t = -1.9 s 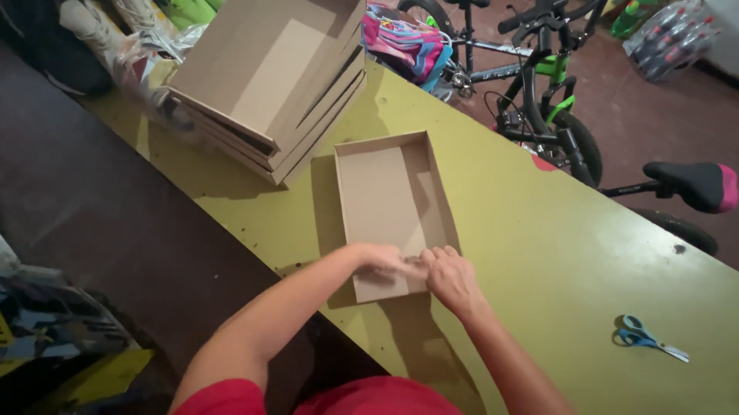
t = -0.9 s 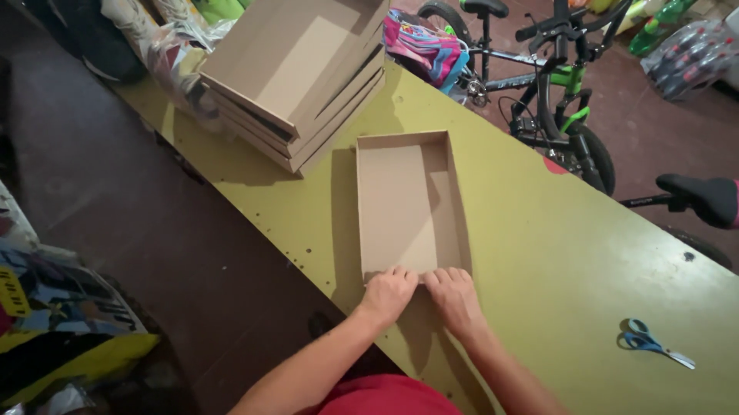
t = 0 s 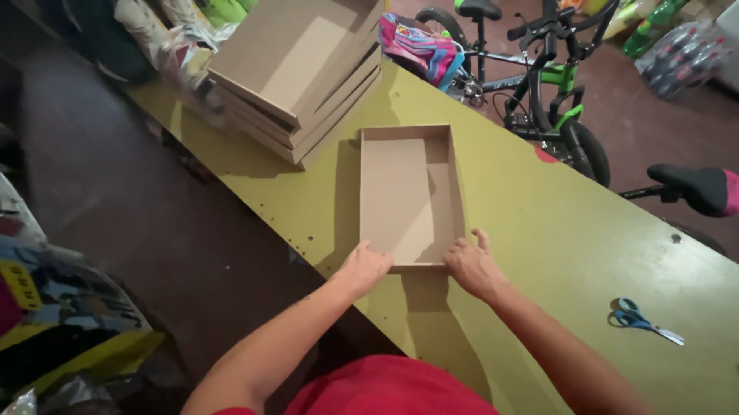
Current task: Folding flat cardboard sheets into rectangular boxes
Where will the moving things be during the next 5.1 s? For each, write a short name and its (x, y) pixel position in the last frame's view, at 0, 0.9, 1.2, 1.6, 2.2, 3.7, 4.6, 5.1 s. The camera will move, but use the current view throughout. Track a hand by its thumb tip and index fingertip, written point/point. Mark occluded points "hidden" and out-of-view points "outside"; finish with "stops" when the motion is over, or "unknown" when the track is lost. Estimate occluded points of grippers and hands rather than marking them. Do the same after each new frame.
brown cardboard box: (410, 198) (412, 205) (431, 191) (391, 181) (425, 199) (446, 198) stops
blue-handled scissors: (642, 320) (642, 320) (642, 320) (642, 320) (631, 309) hidden hidden hidden
left hand: (382, 261)/(382, 266) (350, 256)/(350, 257) (387, 282)/(350, 234) (383, 279)/(347, 243) (398, 273)/(368, 249) (391, 285)/(372, 257) (393, 282)/(372, 261) (397, 282)/(373, 258)
right hand: (447, 266)/(452, 266) (423, 287)/(422, 291) (427, 289)/(425, 284) (432, 248)/(429, 244) (622, 309)/(644, 293) (419, 266)/(419, 268) (449, 242)/(451, 240) (439, 241)/(443, 242)

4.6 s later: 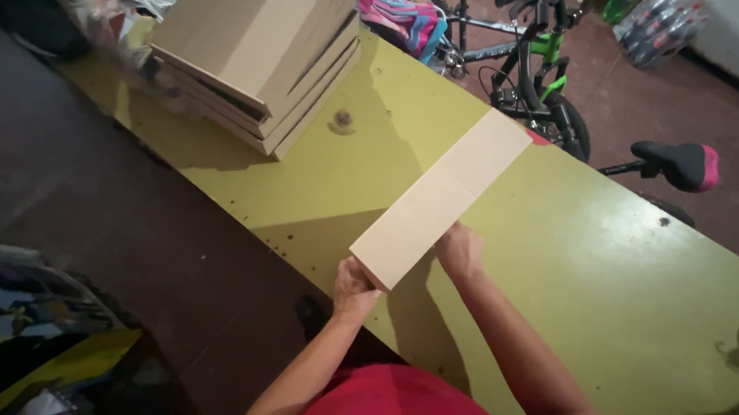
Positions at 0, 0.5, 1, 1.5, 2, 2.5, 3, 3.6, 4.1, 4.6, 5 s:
brown cardboard box: (439, 202) (439, 197) (443, 196) (440, 193) (426, 189) (421, 190) (418, 187) (418, 194) (418, 192) (447, 164) (477, 143)
blue-handled scissors: hidden hidden hidden hidden hidden (416, 245) (394, 267) (428, 253) (420, 256) (464, 208) (472, 179)
left hand: (388, 285)/(364, 264) (392, 286)/(366, 261) (393, 282)/(368, 258) (390, 288)/(363, 255) (391, 284)/(355, 258) (390, 287)/(368, 261) (380, 288)/(368, 262) (386, 288)/(366, 264) (387, 288)/(366, 264) (392, 248)/(380, 219) (405, 214)/(400, 193)
right hand: (444, 237)/(446, 235) (433, 238)/(437, 238) (434, 229)/(443, 227) (413, 251)/(423, 253) (417, 246)/(415, 234) (417, 251)/(408, 237) (401, 273)/(387, 264) (426, 265)/(413, 245) (409, 269)/(401, 242) (467, 219)/(460, 204) (462, 205)/(461, 196)

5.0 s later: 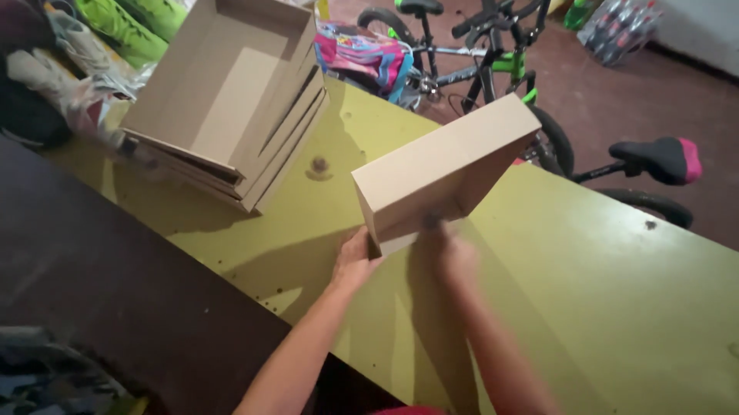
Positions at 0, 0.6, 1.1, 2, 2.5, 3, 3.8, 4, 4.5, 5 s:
brown cardboard box: (441, 179) (442, 180) (430, 142) (405, 180) (403, 173) (342, 188) (433, 173) (424, 168) stops
blue-handled scissors: (433, 222) (440, 229) (492, 244) (450, 175) (377, 272) (461, 248) (413, 240) (395, 248) (413, 235) hidden
left hand: (382, 257)/(374, 236) (378, 258)/(370, 234) (348, 240)/(336, 209) (373, 259)/(349, 240) (370, 258)/(349, 241) (342, 181)/(295, 155) (412, 276)/(385, 239) (397, 269)/(376, 251) stops
right hand: (434, 243)/(433, 233) (441, 242)/(444, 233) (491, 257)/(495, 236) (447, 186)/(447, 170) (379, 291)/(373, 271) (463, 262)/(463, 241) (401, 253)/(396, 229) (390, 261)/(393, 246) (401, 246)/(405, 243) (428, 212)/(432, 204)

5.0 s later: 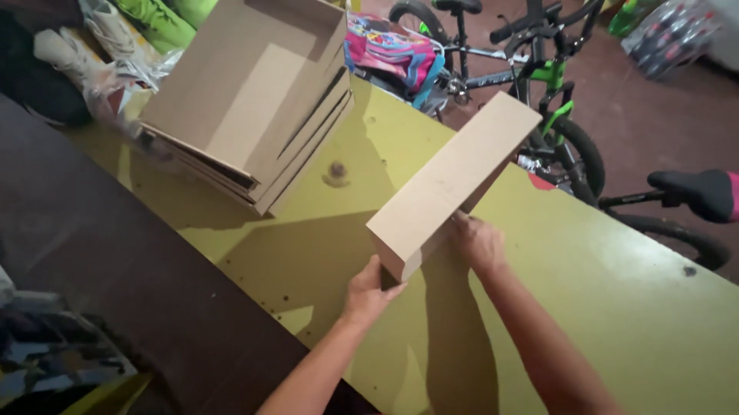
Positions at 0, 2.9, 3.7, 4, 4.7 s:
brown cardboard box: (453, 188) (437, 214) stops
blue-handled scissors: hidden hidden (323, 146) (377, 212) hidden
brown cardboard box: (248, 90) (248, 90) (263, 31) (292, 213) (360, 240)
left hand: (410, 286)/(390, 268) (371, 277)/(347, 284) (147, 141)/(140, 118) (315, 336)/(287, 305) (334, 351)/(304, 324)
right hand: (449, 228)/(455, 220) (300, 335)/(301, 324) (295, 165)/(321, 138) (372, 224)/(370, 208) (383, 269)/(384, 260)

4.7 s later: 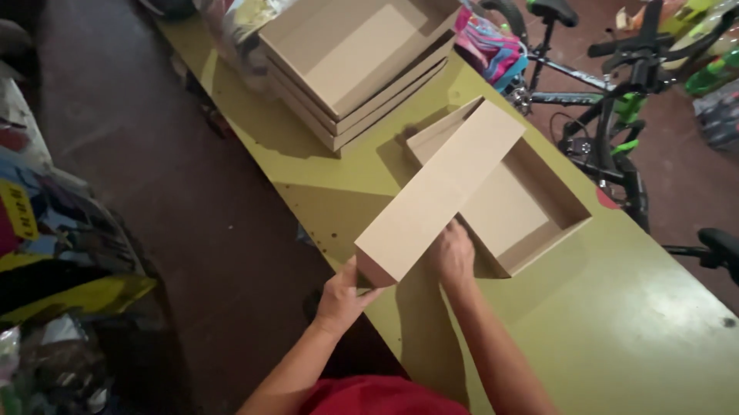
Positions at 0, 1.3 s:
right hand: (435, 234)/(437, 226) (387, 284)/(386, 280)

